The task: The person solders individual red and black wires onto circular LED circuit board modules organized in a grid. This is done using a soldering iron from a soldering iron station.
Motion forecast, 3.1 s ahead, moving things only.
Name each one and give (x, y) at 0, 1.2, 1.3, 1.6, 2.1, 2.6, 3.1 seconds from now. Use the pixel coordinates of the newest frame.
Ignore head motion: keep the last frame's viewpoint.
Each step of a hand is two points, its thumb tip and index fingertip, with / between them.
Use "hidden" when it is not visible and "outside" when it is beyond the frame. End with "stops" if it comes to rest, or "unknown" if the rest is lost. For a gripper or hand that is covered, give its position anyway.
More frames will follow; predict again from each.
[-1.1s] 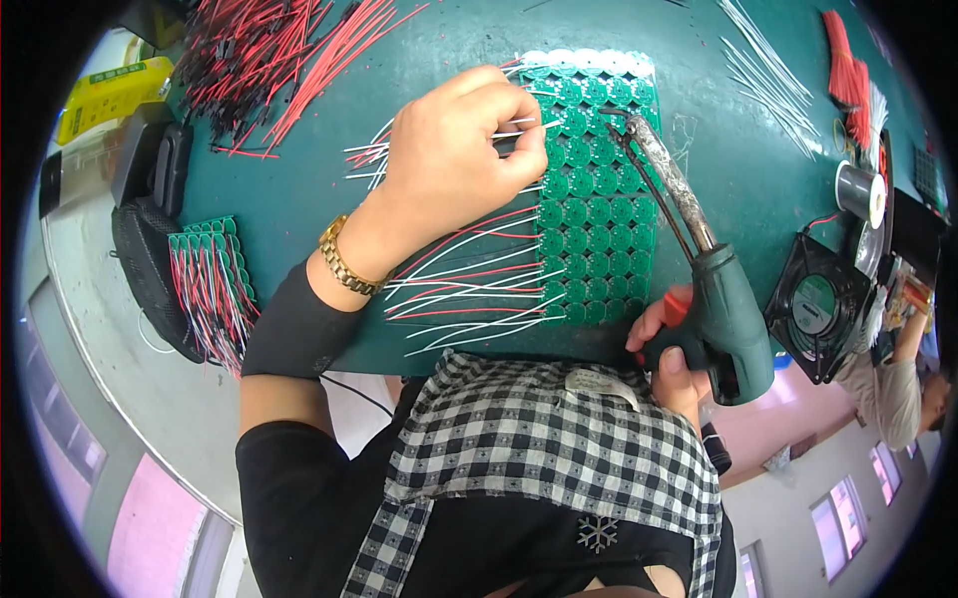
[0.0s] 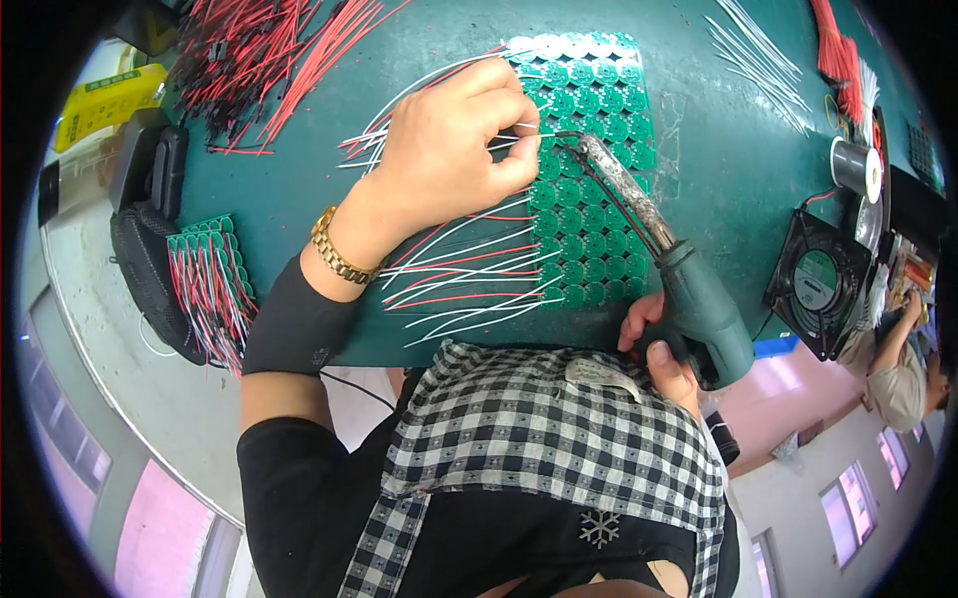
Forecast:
dark green soldering gun: (686, 277) (700, 270) (709, 269) (701, 256) (704, 242) (687, 233) (684, 238)
thin white wire: (501, 144) (506, 140) (509, 140) (507, 140) (510, 133) stops
left hand: (522, 136)/(520, 133) (528, 135)/(526, 130) (530, 135)/(527, 130) (530, 134)/(525, 129) (536, 127)/(541, 117) (544, 127)/(555, 107) (540, 123)/(551, 106)
right hand: (650, 350)/(647, 305) (654, 342)/(649, 282) (660, 342)/(661, 270) (656, 332)/(659, 257) (665, 323)/(663, 249) (649, 320)/(647, 254) (642, 319)/(638, 275)

